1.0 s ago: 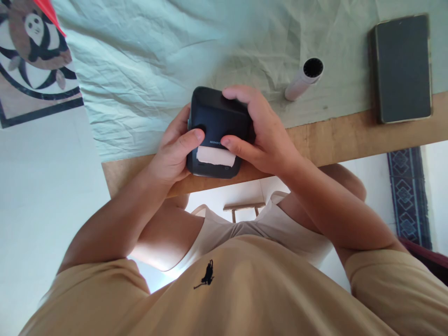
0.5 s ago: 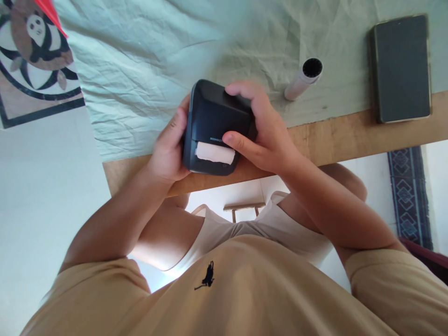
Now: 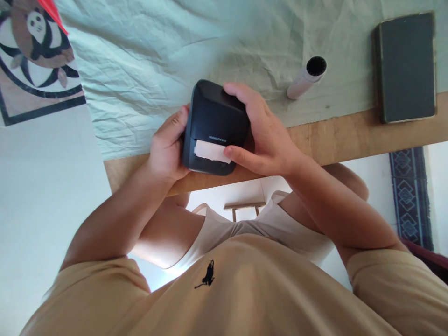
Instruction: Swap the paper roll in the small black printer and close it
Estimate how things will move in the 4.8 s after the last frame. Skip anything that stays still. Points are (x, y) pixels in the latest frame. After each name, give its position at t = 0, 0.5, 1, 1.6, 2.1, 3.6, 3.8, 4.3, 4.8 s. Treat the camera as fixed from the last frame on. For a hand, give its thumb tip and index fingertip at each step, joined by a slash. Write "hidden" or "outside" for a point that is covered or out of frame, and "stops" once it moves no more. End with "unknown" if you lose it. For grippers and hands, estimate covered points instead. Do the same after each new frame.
white paper roll with small core: hidden hidden (221, 122) (218, 125) (225, 125) (268, 102) stops
left hand: (184, 107)/(206, 106) (174, 96)/(216, 103) (176, 110)/(212, 109) (183, 114)/(210, 115) (188, 114)/(209, 120) (188, 107)/(217, 109) (184, 106)/(217, 109) (187, 110)/(217, 108) (191, 109)/(219, 108)
right hand: (223, 157)/(217, 93) (219, 153)/(216, 90) (274, 64)/(290, 85) (234, 123)/(216, 116) (232, 135)/(219, 118) unknown

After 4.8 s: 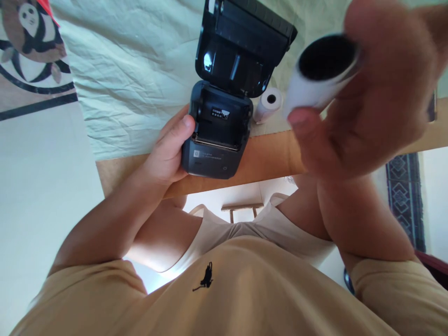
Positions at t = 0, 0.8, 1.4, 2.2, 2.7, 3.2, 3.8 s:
white paper roll with wide black core: hidden (223, 110) (218, 117) (219, 133) hidden hidden hidden
left hand: (188, 109)/(218, 108) (180, 114)/(208, 109) (187, 111)/(209, 112) (210, 157)/(200, 80) (213, 160)/(202, 84) unknown
right hand: (277, 125)/(296, 35) (219, 114)/(222, 116) (220, 116)/(227, 131) (265, 104)/(268, 61) (241, 135)/(240, 145) (232, 146)/(257, 153) (221, 147)/(258, 164)

